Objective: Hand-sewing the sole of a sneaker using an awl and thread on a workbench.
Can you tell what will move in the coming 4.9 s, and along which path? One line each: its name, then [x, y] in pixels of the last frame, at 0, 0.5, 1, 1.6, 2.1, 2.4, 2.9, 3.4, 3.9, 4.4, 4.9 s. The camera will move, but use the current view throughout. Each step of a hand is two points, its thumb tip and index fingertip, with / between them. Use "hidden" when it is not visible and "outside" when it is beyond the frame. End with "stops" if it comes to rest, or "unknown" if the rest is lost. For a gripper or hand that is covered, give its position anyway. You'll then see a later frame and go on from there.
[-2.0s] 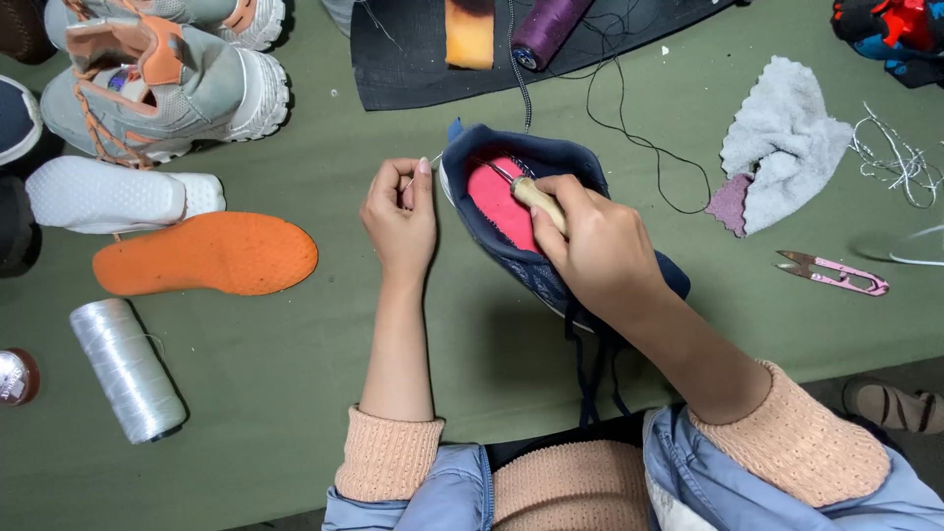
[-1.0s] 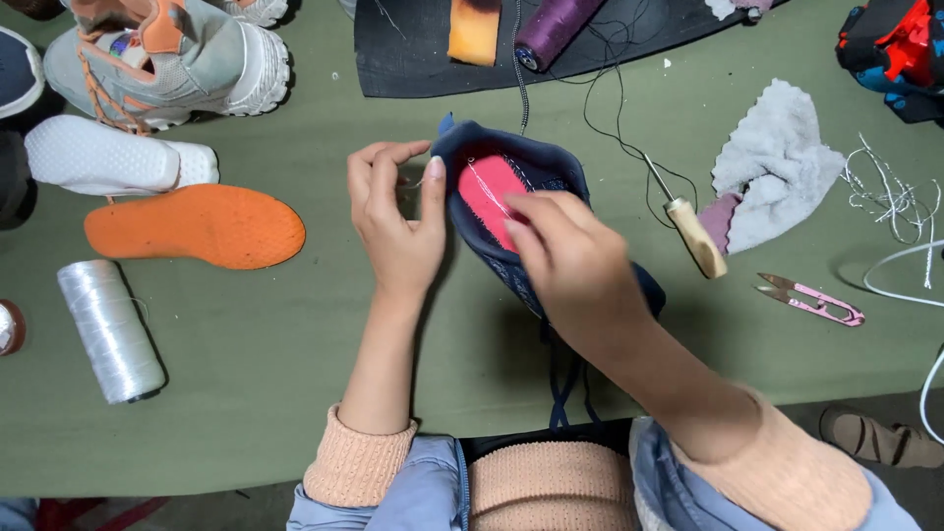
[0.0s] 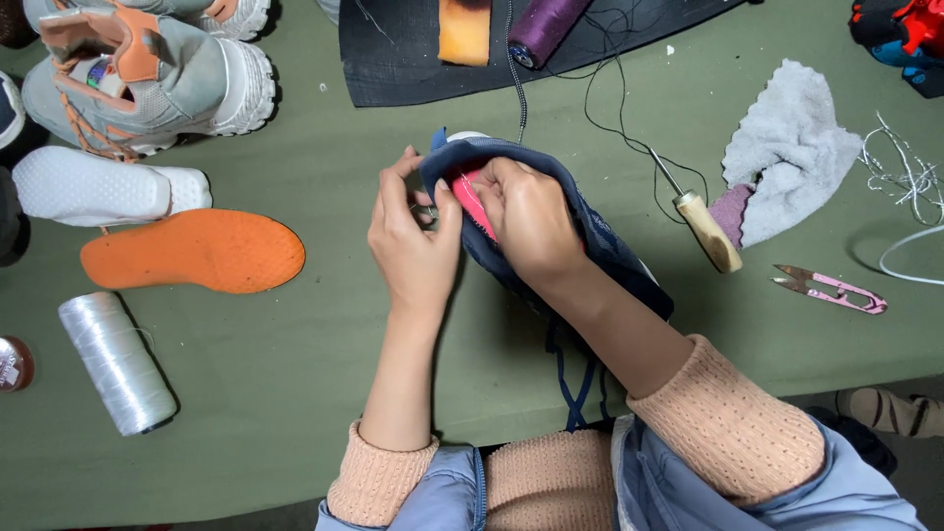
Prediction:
navy sneaker with pink lining: [568, 229] [556, 249] [556, 256] [533, 253] [542, 256] [562, 228] [576, 257] [576, 255] [576, 251] [550, 253] [559, 265]
wooden-handled awl: [695, 211] [701, 218] [704, 249] [504, 183] [678, 156] [697, 171] [697, 171] [697, 171] [697, 171] [697, 171] [685, 188]
white stitching thread: [431, 215] [486, 209] [473, 219] [473, 219] [473, 219] [464, 203] [431, 230] [416, 213] [406, 217] [367, 192] [367, 192]
left hand: [436, 186]/[422, 169] [413, 183]/[432, 159] [425, 175]/[387, 131] [432, 144]/[412, 186] [448, 167]/[441, 180] [452, 177]/[441, 194] [413, 198]/[426, 199] [421, 204]/[418, 200] [391, 181]/[386, 176] [367, 230]/[368, 210] [443, 239]/[430, 204]
right hand: [482, 187]/[482, 188] [693, 241]/[746, 203] [747, 280]/[770, 264] [515, 207]/[519, 187] [676, 190]/[689, 163] [488, 223]/[474, 202] [468, 204]/[473, 205] [477, 190]/[480, 208] [465, 184]/[471, 223] [536, 245]/[539, 257] [691, 212]/[715, 183]

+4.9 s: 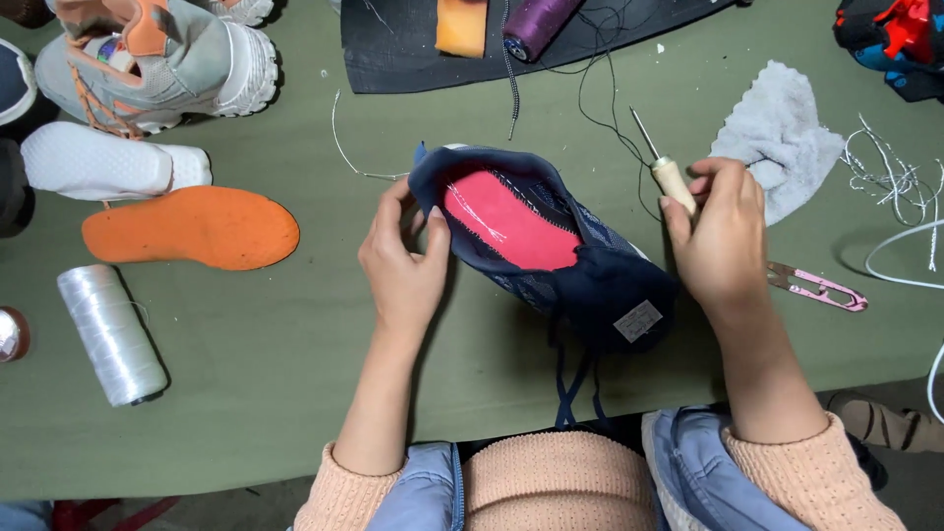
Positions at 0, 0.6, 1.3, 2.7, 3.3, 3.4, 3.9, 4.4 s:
navy sneaker with pink lining: [543, 245] [495, 284] [494, 289] [497, 287] [495, 289] [495, 288] [498, 290] [508, 290]
wooden-handled awl: [670, 178] [499, 227] [490, 226] [489, 228] [486, 230] [483, 231] [487, 229] [493, 224]
left hand: [430, 216]/[419, 182] [408, 190]/[421, 179] [408, 183]/[422, 156] [435, 191]/[438, 174] [435, 193]/[439, 175] [436, 192]/[441, 177] [438, 192]/[431, 173] [456, 240]/[442, 241]
right hand: [675, 202]/[698, 174] [498, 236]/[491, 215] [495, 243]/[495, 217] [499, 240]/[504, 222] [491, 247]/[496, 230] [490, 248]/[494, 231] [492, 251]/[496, 231] [496, 244]/[500, 224]

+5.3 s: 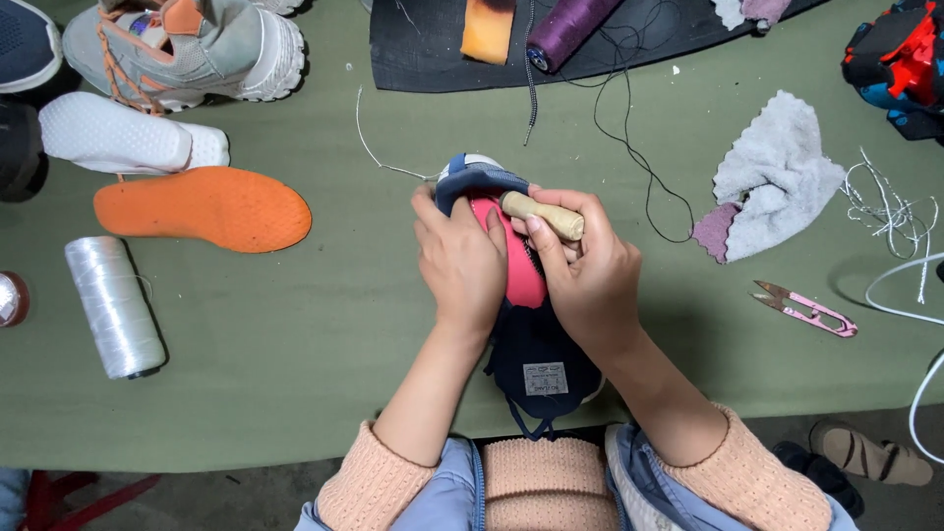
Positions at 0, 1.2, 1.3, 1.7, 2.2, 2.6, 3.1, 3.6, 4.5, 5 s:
navy sneaker with pink lining: [525, 292] [521, 285] [521, 286] [523, 285] [523, 287] [521, 287] [515, 293] [514, 295] [507, 294] [498, 291]
wooden-handled awl: [525, 208] [522, 198] [521, 199] [522, 200] [526, 197] [526, 199] [510, 225] [509, 229] [495, 209] [480, 197]
left hand: [489, 219]/[467, 220] [471, 214]/[463, 212] [470, 214]/[462, 214] [457, 207]/[462, 224] [458, 208]/[458, 227] [456, 206]/[457, 224] [463, 203]/[456, 218] [466, 215]/[460, 217] [445, 221]/[443, 219] [443, 239]/[438, 242]
right hand: [538, 214]/[541, 197] [541, 199]/[540, 188] [541, 197]/[540, 186] [542, 198]/[541, 187] [548, 194]/[544, 180] [553, 195]/[550, 187] [517, 245]/[532, 222] [515, 242]/[528, 226] [507, 207]/[514, 195] [488, 189]/[509, 184]

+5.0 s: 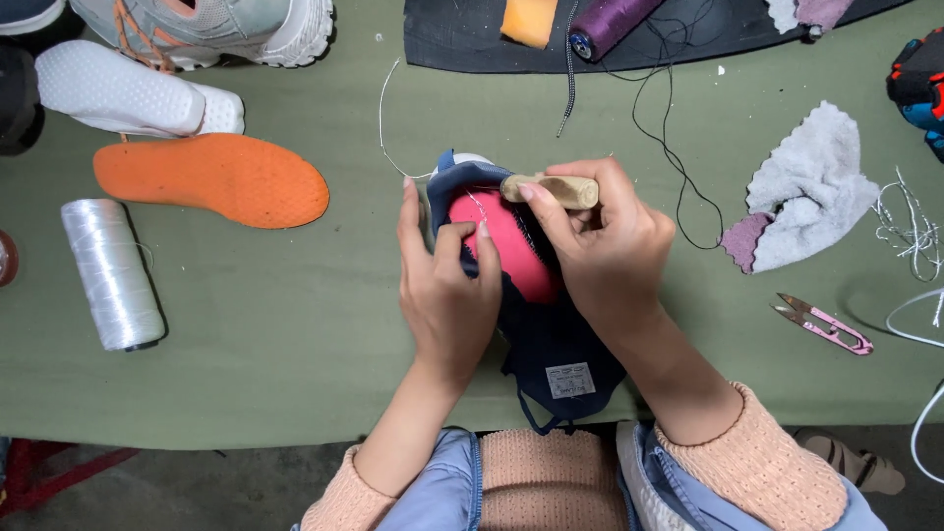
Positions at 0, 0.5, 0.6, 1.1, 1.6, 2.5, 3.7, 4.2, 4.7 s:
navy sneaker with pink lining: [531, 288] [525, 283] [523, 284] [512, 270] [514, 275] [510, 279] stops
wooden-handled awl: [525, 189] [534, 176] [529, 172] [505, 164] [491, 163] [504, 155] [497, 168] stops
left hand: [477, 229]/[472, 233] [451, 185]/[457, 188] [425, 199]/[429, 207] [415, 173]/[420, 180] [432, 170]/[423, 181] [427, 175]/[423, 188] [430, 170]/[427, 161] stops
right hand: [534, 181]/[557, 178] [564, 145]/[575, 170] [558, 140]/[570, 169] [516, 123]/[544, 152] [500, 126]/[526, 140] [521, 108]/[550, 146] [494, 149]/[526, 161] [492, 151]/[527, 163] [491, 140]/[525, 154]

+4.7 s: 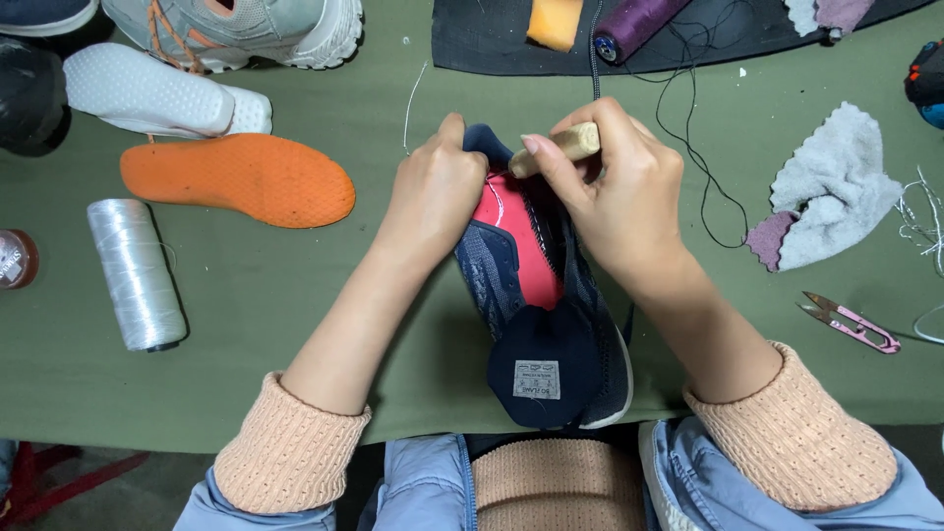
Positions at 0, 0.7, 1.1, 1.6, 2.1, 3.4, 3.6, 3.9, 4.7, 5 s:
navy sneaker with pink lining: [535, 280] [525, 284] [520, 288] stops
wooden-handled awl: [534, 159] [536, 135] [538, 141] [540, 158] [540, 164] stops
left hand: [459, 168]/[458, 164] [465, 171]/[465, 165] [464, 167]/[451, 184] stops
right hand: [532, 135]/[565, 148] [547, 77]/[578, 112] [541, 94]/[572, 116] [535, 135]/[567, 147] [546, 137]/[573, 152] [553, 131]/[579, 148] [549, 138]/[579, 149] [542, 145]/[573, 156] [536, 152]/[568, 158] [548, 148]/[576, 152]

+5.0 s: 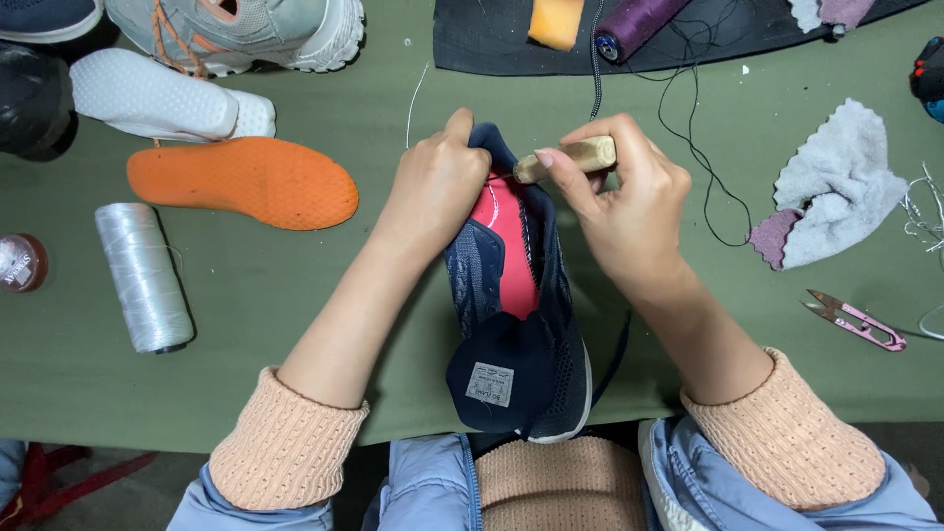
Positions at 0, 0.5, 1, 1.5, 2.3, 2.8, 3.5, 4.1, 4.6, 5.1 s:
navy sneaker with pink lining: [516, 286] [514, 286] [515, 286] [512, 287] [511, 287] [513, 294] [524, 302] [594, 302] stops
wooden-handled awl: [540, 165] [536, 182] [531, 195] [526, 187] [533, 170] [541, 188] [673, 237] stops
white stitching thread: [407, 130] [407, 130] [407, 130] [407, 130] [407, 130] [407, 130] [407, 130] [407, 130] [456, 199] [457, 199]
left hand: [470, 170]/[456, 181] [464, 164]/[467, 176] [471, 164]/[465, 175] [472, 162]/[469, 178] [468, 165]/[465, 181] [478, 194]/[473, 198] [455, 256]/[432, 190] [500, 228]/[466, 250] [485, 232]/[467, 244] [489, 234]/[468, 249]
right hand: [545, 147]/[573, 151] [539, 173]/[569, 166] [523, 204]/[549, 191] [514, 191]/[544, 182] [523, 143]/[558, 157] [538, 168]/[566, 178] [566, 349]/[550, 322] [543, 279]/[532, 247] [497, 266]/[512, 246] [507, 258]/[517, 262]

